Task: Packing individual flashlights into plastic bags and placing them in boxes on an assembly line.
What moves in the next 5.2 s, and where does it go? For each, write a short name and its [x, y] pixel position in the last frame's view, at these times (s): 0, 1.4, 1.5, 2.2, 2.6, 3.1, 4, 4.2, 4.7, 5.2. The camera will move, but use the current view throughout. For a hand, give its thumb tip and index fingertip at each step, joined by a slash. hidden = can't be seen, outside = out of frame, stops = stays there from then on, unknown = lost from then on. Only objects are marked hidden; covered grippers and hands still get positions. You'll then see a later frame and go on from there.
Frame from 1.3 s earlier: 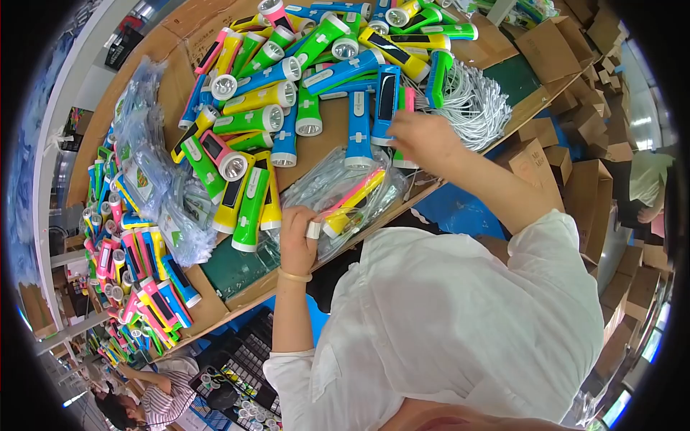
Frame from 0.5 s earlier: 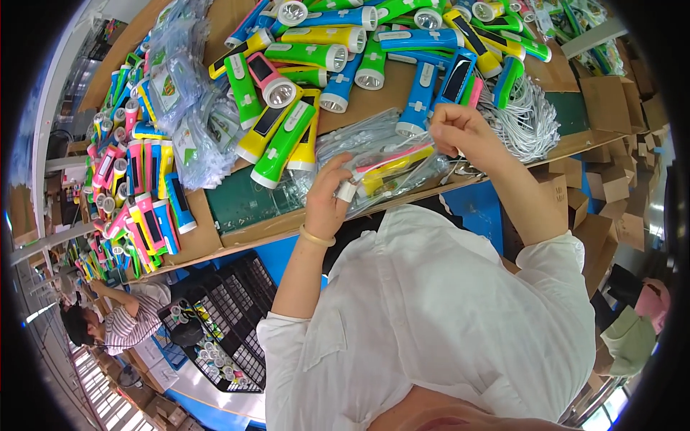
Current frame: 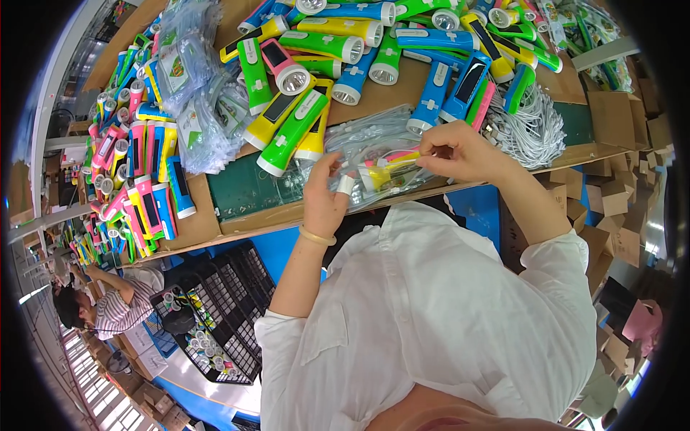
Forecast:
yellow and pink flashlight: [390, 168] [405, 163] [406, 164] [390, 177] [381, 179] [391, 173] [510, 6] hidden hidden hidden
clear plastic bag: [388, 167] [407, 168] [408, 169] [394, 180] [388, 182] [391, 173] [514, 5] hidden hidden hidden
left hand: [349, 173]/[345, 162] [380, 165]/[388, 153] [378, 164]/[386, 154] [371, 167]/[375, 159] [361, 172]/[366, 163] [353, 174]/[357, 164] [368, 179]/[372, 168] [368, 165]/[374, 156] [367, 168]/[370, 160] [351, 172]/[354, 161]
right hand: [423, 164]/[430, 164] [402, 158]/[403, 153] [403, 158]/[404, 154] [397, 164]/[400, 159] [383, 177]/[381, 168] [417, 157]/[419, 151] [547, 12]/[543, 13] unknown

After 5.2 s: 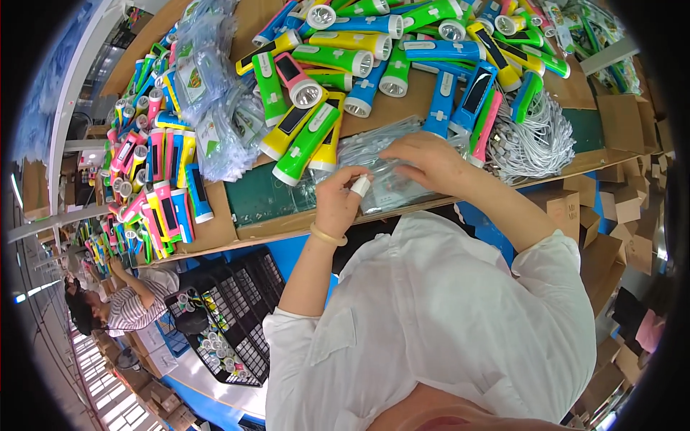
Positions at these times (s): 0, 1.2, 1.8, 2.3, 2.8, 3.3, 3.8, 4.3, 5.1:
blue and yellow flashlight: [441, 105] [439, 114] [413, 165] [409, 185] [428, 172] [427, 174] [425, 173] [425, 172] [413, 177]
clear plastic bag: [397, 178] [416, 182] [414, 194] [408, 190] [424, 171] [425, 174] [422, 175] [424, 174] [410, 175]
short white USB cable: hidden hidden hidden hidden hidden hidden [535, 117] [534, 96] [416, 168]
left hand: [362, 183]/[365, 172] [390, 222]/[402, 216] [387, 197]/[390, 191] [385, 183]/[386, 177] [387, 176]/[382, 170] [388, 185]/[386, 176] [385, 187]/[383, 178] [386, 188]/[384, 180] [370, 185]/[366, 176]
right hand: [398, 171]/[390, 163] [442, 130]/[414, 111] [413, 179]/[404, 137] [414, 187]/[403, 170] [514, 120]/[516, 113] [519, 119]/[521, 116] [532, 116]/[532, 115] [567, 113]/[566, 123] [437, 174]/[450, 166]

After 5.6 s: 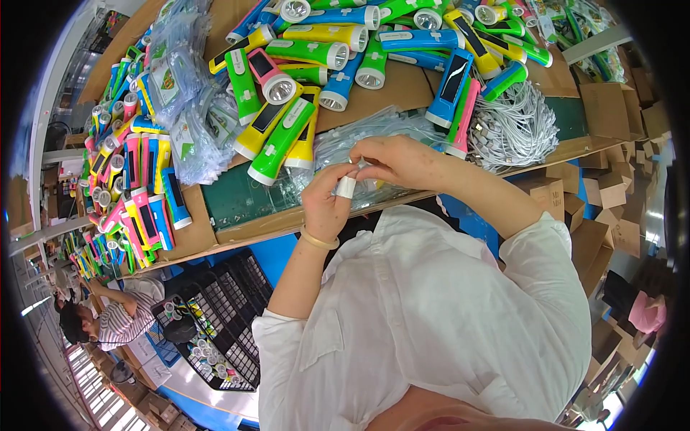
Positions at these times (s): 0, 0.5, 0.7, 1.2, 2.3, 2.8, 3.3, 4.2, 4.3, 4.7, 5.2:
blue and yellow flashlight: [377, 181] [376, 180] [375, 184] [392, 167] hidden hidden hidden hidden hidden hidden hidden
clear plastic bag: [381, 182] [379, 182] [380, 185] [388, 165] hidden hidden hidden hidden hidden hidden hidden
green and blue flashlight: [503, 82] [503, 82] [503, 82] [503, 82] [503, 82] [503, 82] [503, 82] [503, 77] [506, 72] [417, 162] [428, 118]
clear plastic bag: hidden hidden hidden hidden [396, 160] [392, 168] [395, 170] [412, 164] [408, 164] [397, 181] [402, 163]
left hand: [349, 179]/[352, 169] [354, 177]/[354, 170] [353, 179]/[355, 172] [348, 165]/[341, 157] [371, 169]/[369, 162] [373, 167]/[373, 160] [371, 170]/[366, 160] [394, 206]/[399, 204] [384, 194]/[387, 190] [385, 155]/[381, 156] [377, 178]/[380, 168]
right hand: [361, 178]/[359, 160] [373, 178]/[372, 168] [367, 183]/[368, 170] [426, 159]/[425, 149] unknown

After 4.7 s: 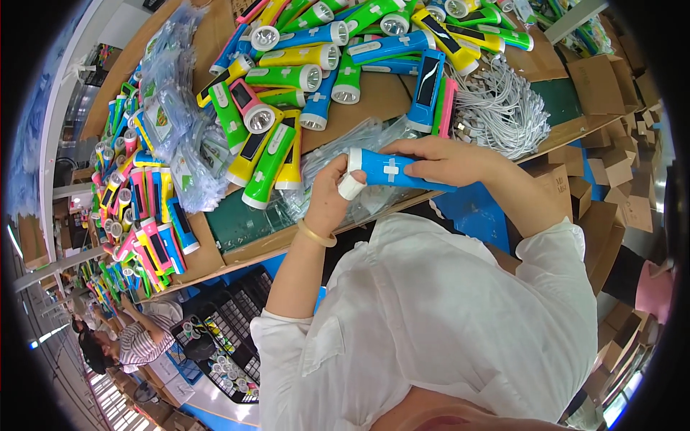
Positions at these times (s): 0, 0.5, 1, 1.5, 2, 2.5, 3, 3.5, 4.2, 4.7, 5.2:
green and blue flashlight: [399, 171] [403, 127] [367, 157] [384, 190] [392, 175] [388, 176] [389, 174] [391, 173] [365, 186] [382, 162] hidden
clear plastic bag: [381, 193] [385, 174] [382, 187] [387, 192] [392, 176] [388, 177] [389, 176] [390, 175] [369, 192] [378, 160] hidden
short white USB cable: hidden hidden hidden hidden [477, 88] [506, 66] [391, 128] [391, 151] hidden hidden hidden
left hand: [364, 170]/[363, 170] [362, 192]/[364, 182] [357, 202]/[356, 193] [370, 205]/[370, 198] [356, 197]/[350, 192] [354, 194]/[349, 188] [358, 191]/[351, 185] [358, 190]/[351, 181] [339, 196]/[341, 185] [316, 180]/[316, 176] [337, 168]/[336, 156]
right hand: [409, 173]/[383, 151] [399, 135]/[386, 117] [370, 172]/[358, 136] [395, 190]/[384, 182] [478, 90]/[480, 87] [515, 46]/[510, 48] [431, 127]/[434, 125] [433, 143]/[436, 139] [359, 193]/[351, 180] [421, 142]/[422, 138] unknown

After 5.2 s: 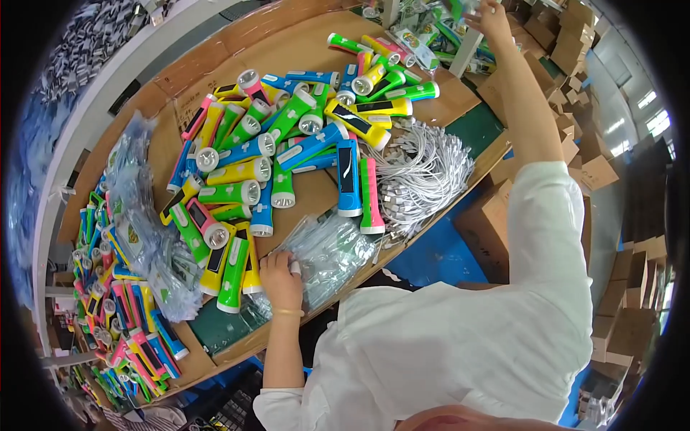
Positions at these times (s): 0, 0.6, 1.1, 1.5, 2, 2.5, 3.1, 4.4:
blue and yellow solar flashlight: [348, 178] [348, 178] [348, 178] [348, 178] [344, 183] [303, 265] [328, 265] [325, 265]
clear plastic bag: hidden [328, 268] [314, 280] [322, 278] [332, 260] [332, 281] [329, 263] [326, 265]
left hand: [292, 265]/[288, 255] [305, 269]/[301, 265] [291, 287]/[284, 282] [294, 297]/[295, 284] [319, 298]/[327, 288] [311, 294]/[309, 288] [307, 291]/[303, 284] [307, 287]/[301, 283]
right hand: [471, 7]/outside [321, 255]/[310, 250] [305, 279]/[293, 281] [316, 277]/[312, 273] [357, 186]/[333, 186] [318, 276]/[302, 254] [357, 191]/[356, 186] [340, 236]/[344, 232]

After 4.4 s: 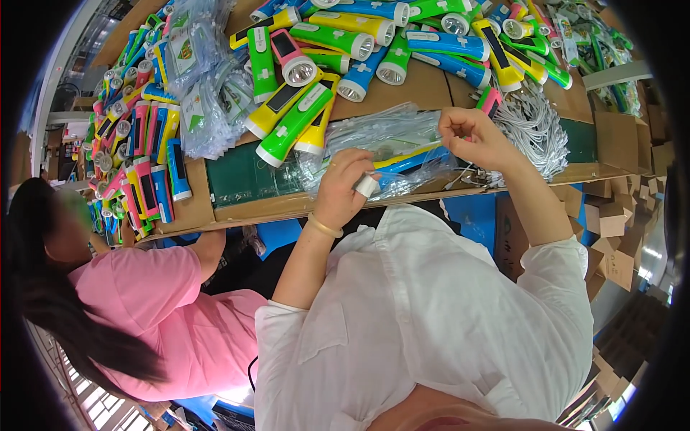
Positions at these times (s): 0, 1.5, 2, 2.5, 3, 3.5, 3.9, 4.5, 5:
blue and yellow solar flashlight: [410, 163] [397, 171] [398, 170] [399, 171] [397, 178] [417, 167] [586, 32] hidden hidden
clear plastic bag: [408, 163] [392, 170] [398, 167] [402, 170] [397, 176] [415, 163] [586, 34] hidden hidden
left hand: [372, 175]/[370, 166] [348, 170]/[346, 163] [370, 172]/[367, 162] [375, 171]/[378, 162] [374, 172]/[377, 165] [346, 141]/[361, 152] [364, 152]/[366, 131] [370, 159]/[372, 148] [375, 153]/[374, 147]
right hand: [444, 143]/[450, 141] [398, 160]/[399, 154] [397, 162]/[400, 156] [406, 162]/[407, 156] [398, 168]/[400, 161] [445, 150]/[444, 148] [612, 45]/[610, 46] [402, 143]/[397, 128] [380, 152]/[383, 148]

